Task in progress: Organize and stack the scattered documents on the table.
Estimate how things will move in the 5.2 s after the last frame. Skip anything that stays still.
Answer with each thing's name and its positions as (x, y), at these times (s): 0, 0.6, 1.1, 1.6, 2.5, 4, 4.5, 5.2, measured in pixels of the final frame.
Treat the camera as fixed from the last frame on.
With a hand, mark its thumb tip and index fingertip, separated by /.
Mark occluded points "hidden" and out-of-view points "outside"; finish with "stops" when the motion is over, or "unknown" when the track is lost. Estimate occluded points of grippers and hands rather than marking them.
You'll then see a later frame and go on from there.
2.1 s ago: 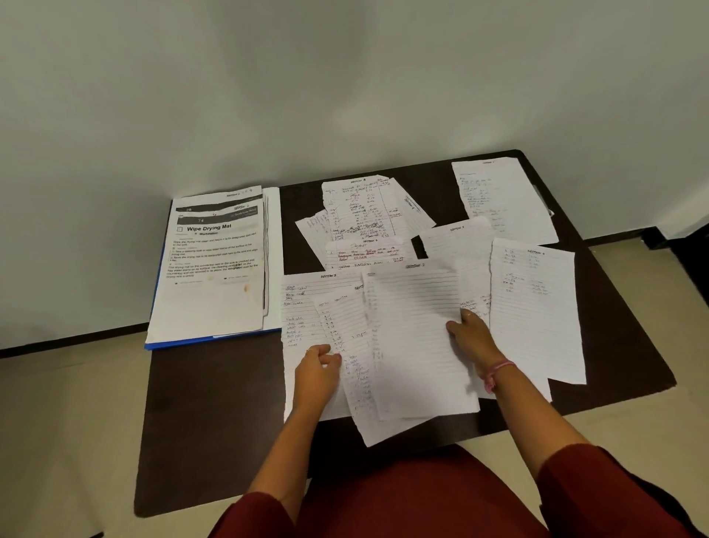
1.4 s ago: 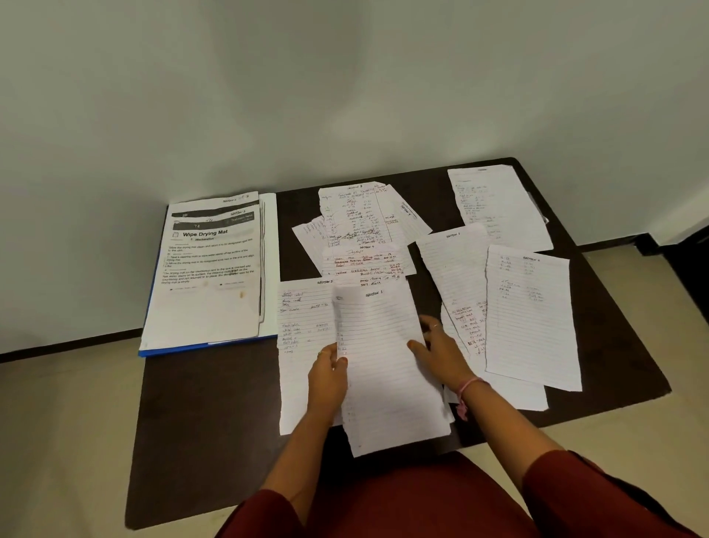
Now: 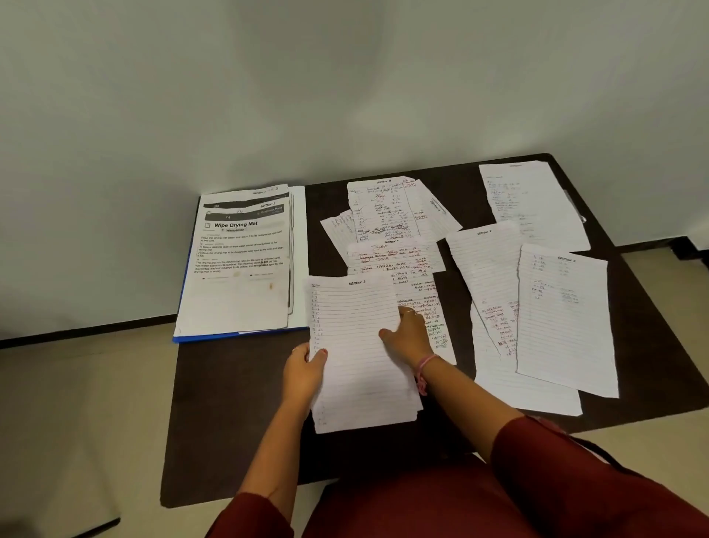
stack of lined sheets: (361, 353) (364, 326) (397, 310) (393, 310) (420, 338) (495, 310) (577, 323) (578, 331)
left hand: (322, 350)/(322, 347) (323, 326)/(324, 320) (363, 322)/(362, 314) (365, 319)/(354, 309) (390, 321)/(378, 315) (455, 313)/(461, 324) (486, 310)/(495, 312) (548, 329)/(539, 317)
right hand: (379, 334)/(387, 317) (400, 315)/(402, 305) (432, 300)/(429, 296) (419, 302)/(432, 292) (435, 314)/(434, 311) (516, 294)/(511, 293) (615, 315)/(608, 316) (598, 322)/(605, 316)

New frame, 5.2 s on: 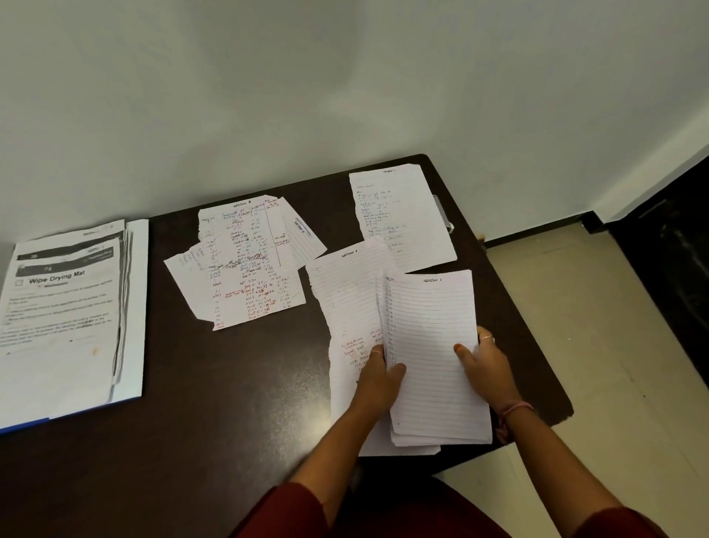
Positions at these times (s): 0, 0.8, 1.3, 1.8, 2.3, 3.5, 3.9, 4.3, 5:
stack of lined sheets: (436, 357) (373, 322) (374, 321) (350, 323) (289, 321) (182, 311) (179, 306) (91, 339) (40, 347)
left hand: (402, 362)/(398, 346) (345, 341)/(329, 325) (343, 343)/(332, 326) (337, 338)/(330, 328) (257, 334)/(264, 319) (141, 353)/(127, 341) (137, 366)/(133, 350) (32, 391)/(37, 376) outside
right hand: (457, 345)/(467, 333) (414, 314)/(415, 300) (398, 307)/(414, 294) (360, 310)/(361, 295) (304, 319)/(309, 292) (209, 312)/(226, 290) (226, 316)/(222, 310) (132, 351)/(132, 340) (68, 355)/(61, 354)

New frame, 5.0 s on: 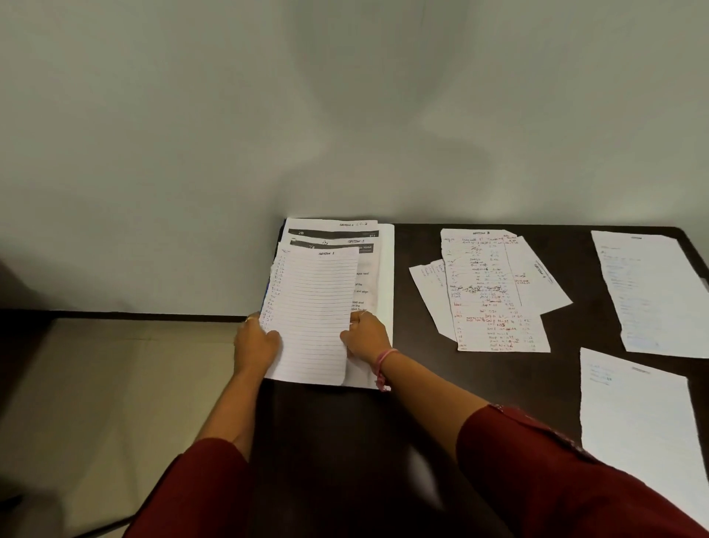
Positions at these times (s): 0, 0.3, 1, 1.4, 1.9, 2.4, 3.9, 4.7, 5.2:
nearly blank lined sheet: (640, 427) (640, 427) (640, 427) (640, 427) (639, 456) (640, 455) (623, 427) (579, 409) (565, 399)
sheet with blue handwriting: (656, 292) (656, 292) (656, 292) (656, 292) (656, 292) (656, 292) (655, 288) (658, 299) (659, 316)
left hand: (269, 335)/(271, 323) (272, 324)/(250, 311) (382, 347)/(370, 326) (455, 385)/(449, 358) (543, 438)/(535, 412) (594, 419)/(566, 401) (618, 431)/(544, 380) (561, 411)/(545, 401) (539, 393)/(529, 398)
right hand: (346, 334)/(338, 330) (355, 332)/(363, 320) (487, 377)/(484, 360) (614, 426)/(627, 413) (655, 430)/(694, 426) (652, 432)/(683, 412) (657, 347)/(636, 320) (662, 356)/(645, 342) (663, 360)/(653, 356)

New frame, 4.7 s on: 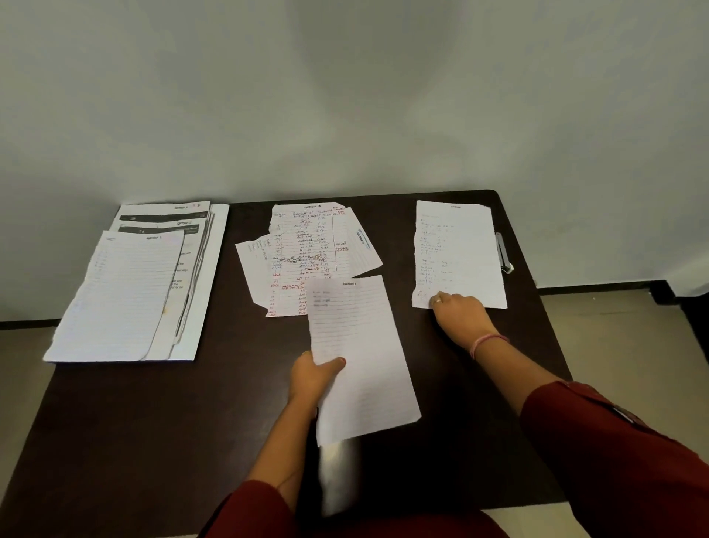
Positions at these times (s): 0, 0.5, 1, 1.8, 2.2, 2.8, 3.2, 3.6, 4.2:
nearly blank lined sheet: (361, 358) (353, 352) (333, 419) hidden hidden hidden hidden hidden hidden
sheet with blue handwriting: (459, 255) (448, 269) (357, 336) (357, 368) (344, 359) (354, 321) (360, 316) (370, 307) (430, 349)
bunch of sheets with red and blue notes: (307, 255) (307, 255) (307, 255) (307, 255) (307, 255) (307, 255) (300, 260) (304, 296) (333, 344)
left hand: (342, 361)/(333, 355) (324, 348)/(326, 355) (325, 344)/(328, 355) (318, 356)/(322, 358) (306, 351)/(309, 354) (283, 292)/(278, 288) (286, 285)/(267, 256) (303, 341)/(285, 301) (330, 405)/(309, 398)
right hand: (443, 304)/(437, 294) (428, 307)/(427, 305) (353, 408)/(355, 404) (387, 357)/(401, 342) (369, 330)/(382, 328) (379, 310)/(376, 307) (385, 306)/(384, 303) (394, 309)/(392, 303) (448, 354)/(447, 350)

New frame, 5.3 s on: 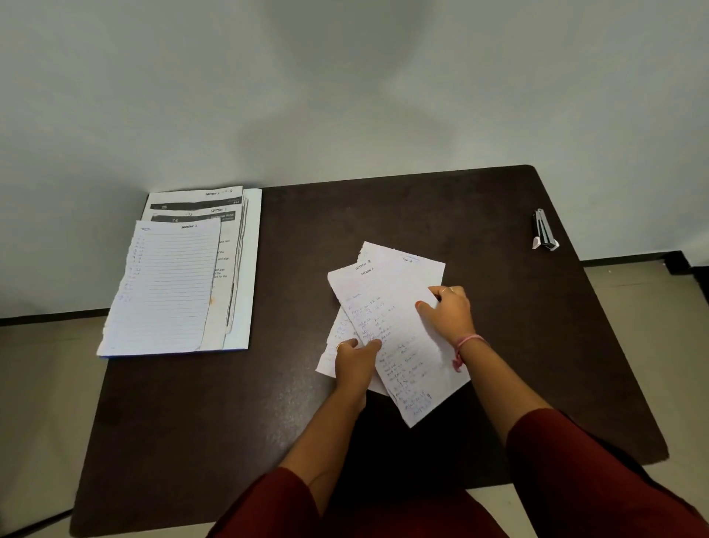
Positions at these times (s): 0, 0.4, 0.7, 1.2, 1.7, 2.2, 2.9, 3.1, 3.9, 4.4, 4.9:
sheet with blue handwriting: (400, 338) (399, 329) (393, 320) (390, 319) (390, 312) (382, 245) (359, 279) (354, 284) (376, 310) (385, 321) (375, 319)
left hand: (377, 343)/(366, 343) (373, 334)/(373, 324) (361, 310)/(360, 305) (380, 322)/(340, 298) (367, 315)/(356, 301) (356, 282)/(339, 271) (347, 306)/(327, 299) (345, 311)/(322, 303) (336, 326)/(324, 311) (340, 329)/(340, 324) (353, 316)/(342, 315)
right hand: (419, 301)/(428, 293) (424, 294)/(435, 294) (427, 319)/(430, 324) (399, 330)/(430, 306) (407, 302)/(432, 287) (409, 253)/(411, 252) (410, 278)/(415, 288) (406, 279)/(406, 282) (409, 301)/(401, 276) (412, 302)/(414, 307) (406, 297)/(408, 307)

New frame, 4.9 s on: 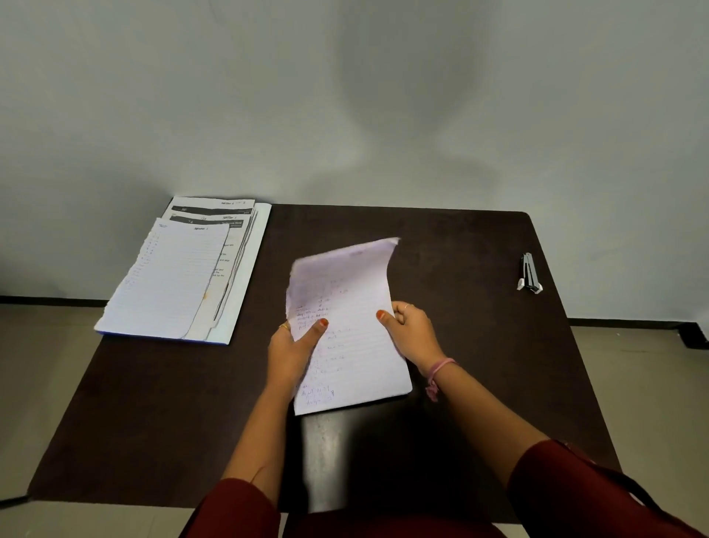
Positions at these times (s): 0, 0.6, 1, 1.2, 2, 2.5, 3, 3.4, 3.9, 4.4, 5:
sheet with blue handwriting: (347, 328) (310, 342) (250, 336) (212, 326) (159, 286) (156, 286) (158, 289) (162, 290) (189, 298) (270, 321) (332, 357)
blue folder with printed documents: (232, 264) (232, 264) (232, 264) (232, 264) (232, 264) (213, 260) (215, 265) (218, 264) (251, 271) (333, 293) (392, 320)
left hand: (325, 322)/(317, 320) (285, 346)/(284, 342) (215, 337)/(217, 336) (176, 332)/(175, 331) (127, 288)/(119, 282) (128, 272)/(120, 288) (108, 268)/(124, 290) (104, 280)/(113, 292) (128, 280)/(145, 294) (212, 303)/(217, 318) (274, 344)/(283, 361)
right hand: (378, 312)/(381, 323) (352, 331)/(348, 331) (293, 336)/(292, 333) (259, 331)/(256, 330) (190, 288)/(199, 286) (220, 272)/(241, 276) (244, 275)/(235, 283) (249, 275)/(245, 274) (279, 283)/(269, 282) (362, 302)/(352, 303) (419, 327)/(410, 325)

